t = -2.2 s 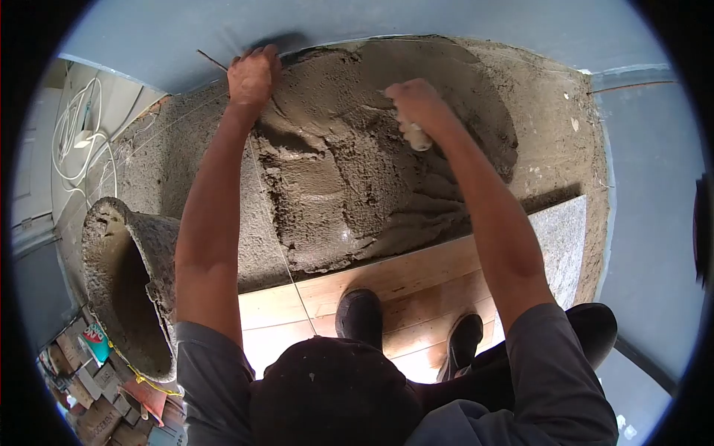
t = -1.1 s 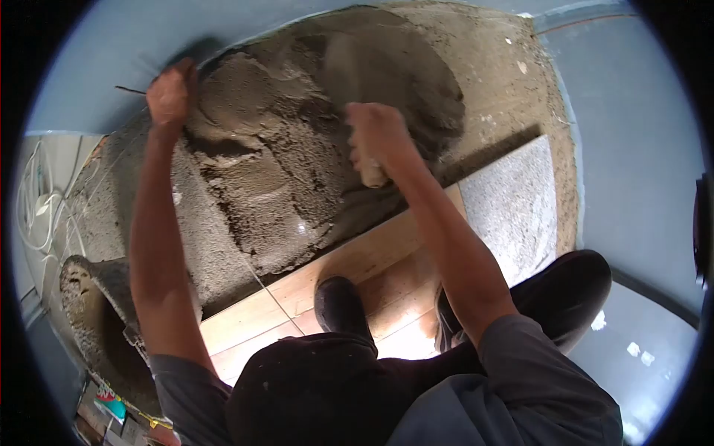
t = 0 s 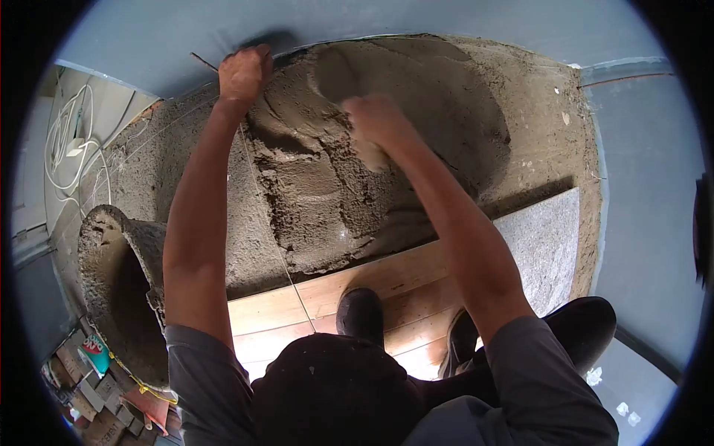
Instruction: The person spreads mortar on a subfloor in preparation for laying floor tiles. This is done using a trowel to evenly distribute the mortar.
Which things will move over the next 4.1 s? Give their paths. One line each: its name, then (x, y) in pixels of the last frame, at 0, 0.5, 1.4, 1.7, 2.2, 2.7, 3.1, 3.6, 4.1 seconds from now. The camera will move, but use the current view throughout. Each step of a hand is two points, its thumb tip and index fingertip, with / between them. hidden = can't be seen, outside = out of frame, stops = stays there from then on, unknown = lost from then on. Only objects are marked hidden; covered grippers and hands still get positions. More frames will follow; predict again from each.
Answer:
pointed trowel with wooden handle: (348, 98) (388, 93) (377, 126) (302, 119) (274, 119) (294, 117) (286, 118) (290, 113) (294, 92)
right hand: (343, 120)/(350, 115) (387, 87)/(392, 101) (368, 147)/(371, 151) (288, 160)/(295, 142) (271, 152)/(276, 147) (296, 134)/(314, 140) (286, 132)/(303, 137) (295, 123)/(306, 130) (299, 111)/(317, 108)

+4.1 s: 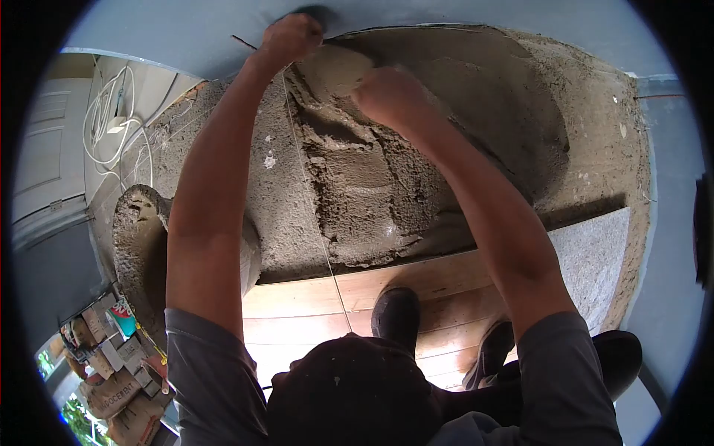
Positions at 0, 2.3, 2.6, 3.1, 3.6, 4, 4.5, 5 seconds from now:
pointed trowel with wooden handle: (346, 78) (356, 182) (385, 143) (488, 160) (497, 133) (585, 140) (581, 167) (541, 189)
thin white guide string: (407, 27) hidden (404, 34) (411, 33) (418, 33) (424, 33) (411, 30) hidden
left hand: (316, 38)/(317, 36) (320, 47)/(315, 45) (314, 44)/(313, 40) (323, 50)/(316, 50) (313, 48)/(308, 44) (334, 45)/(328, 41) (334, 40)/(327, 38) (320, 40)/(316, 34)
right hand: (352, 98)/(370, 96) (378, 198)/(386, 190) (383, 182)/(390, 182) (489, 189)/(490, 191) (523, 160)/(526, 151) (588, 165)/(589, 164) (584, 183)/(583, 192) (559, 211)/(562, 204)

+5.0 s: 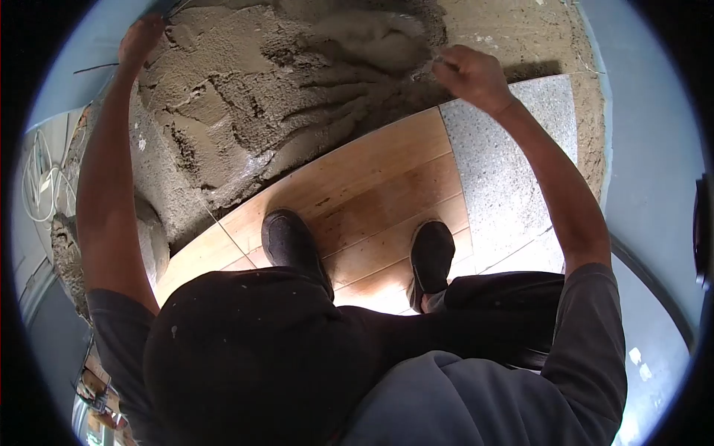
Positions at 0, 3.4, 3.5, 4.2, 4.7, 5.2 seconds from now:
pointed trowel with wooden handle: (399, 50) (278, 131) (300, 105) (419, 85) (378, 32) outside
right hand: (435, 67)/(440, 60) (324, 136)/(333, 128) (344, 122)/(353, 116) (458, 93)/(458, 82) (430, 38)/(430, 30) outside

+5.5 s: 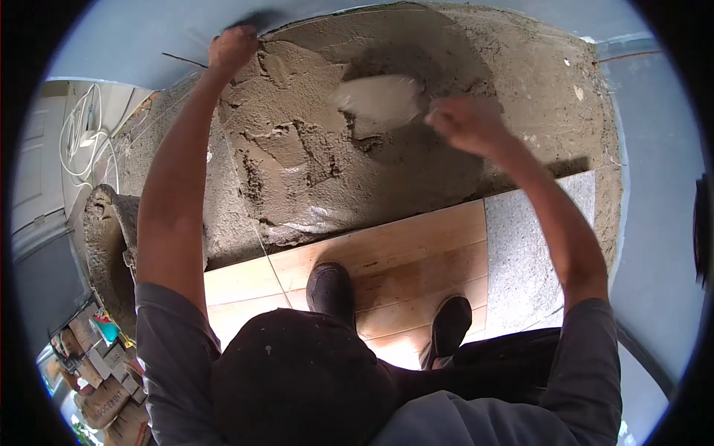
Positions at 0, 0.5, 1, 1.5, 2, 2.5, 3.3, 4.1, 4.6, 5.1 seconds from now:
pointed trowel with wooden handle: (393, 104) (442, 97) (483, 110) (474, 125) (376, 62) (358, 77) (381, 58) (240, 95) (259, 75) (296, 88)
right hand: (433, 120)/(440, 120) (459, 120)/(468, 126) (493, 132)/(502, 140) (476, 127)/(466, 137) (375, 64)/(377, 81) (354, 89)/(353, 104) (378, 59)/(386, 74) (251, 117)/(268, 122) (268, 98)/(273, 103) (315, 115)/(327, 117)

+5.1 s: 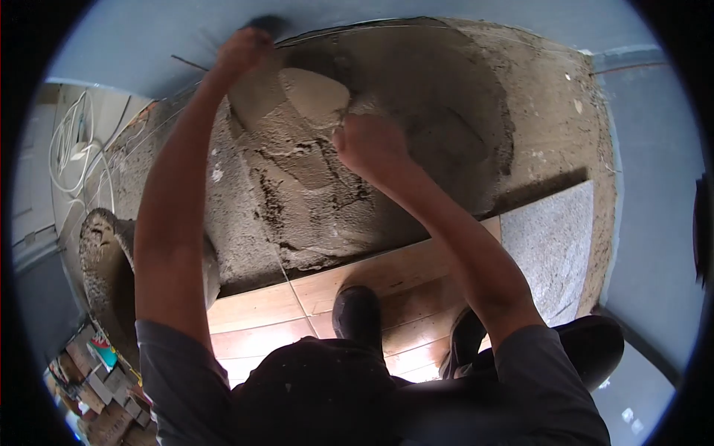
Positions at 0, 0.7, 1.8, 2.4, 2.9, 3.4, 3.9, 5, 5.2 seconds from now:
pointed trowel with wooden handle: (326, 105) (462, 70) (509, 165) (555, 124) (575, 109) (515, 239) (328, 283) (91, 314) (99, 287)
thin white guide string: (363, 28) (364, 28) (339, 28) (341, 43) (341, 43) hidden hidden hidden hidden
left hand: (268, 46)/(267, 41) (268, 47)/(267, 45) (270, 46)/(265, 45) (467, 110)/(462, 88) unknown
right hand: (348, 135)/(359, 137) (475, 86)/(478, 94) (525, 193)/(527, 194) (554, 141)/(557, 141) (567, 139)/(571, 140) (553, 275)/(552, 262) (388, 318)/(390, 277) (94, 318)/(101, 309) (106, 293)/(110, 288)

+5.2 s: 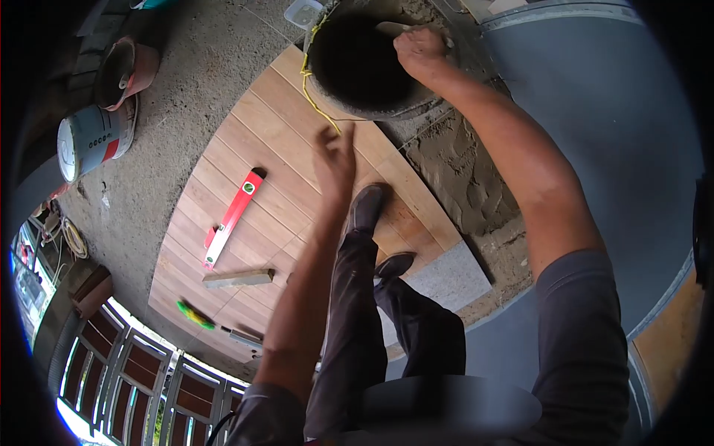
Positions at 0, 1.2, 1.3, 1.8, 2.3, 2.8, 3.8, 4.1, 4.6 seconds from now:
pointed trowel with wooden handle: (402, 33) (434, 126) (438, 125) (475, 120) (481, 172) (460, 175) (444, 173) (438, 178) (497, 244)
mortar bucket with yellow cord: (370, 58) (415, 100) (415, 100) (413, 75) (370, 79) stops
left hand: (355, 129)/(343, 132) (398, 137)/(388, 114) (397, 136)/(388, 114) (375, 88)/(373, 84) (332, 89)/(334, 88) (426, 252)/(419, 240) (445, 285)/(437, 282) stops
right hand: (404, 45)/(405, 47) (416, 118)/(419, 119) (424, 118)/(424, 117) (491, 159)/(484, 143) (482, 200)/(487, 189) (463, 201)/(468, 193) (447, 195)/(450, 186) (444, 199)/(449, 191) (486, 247)/(484, 250)

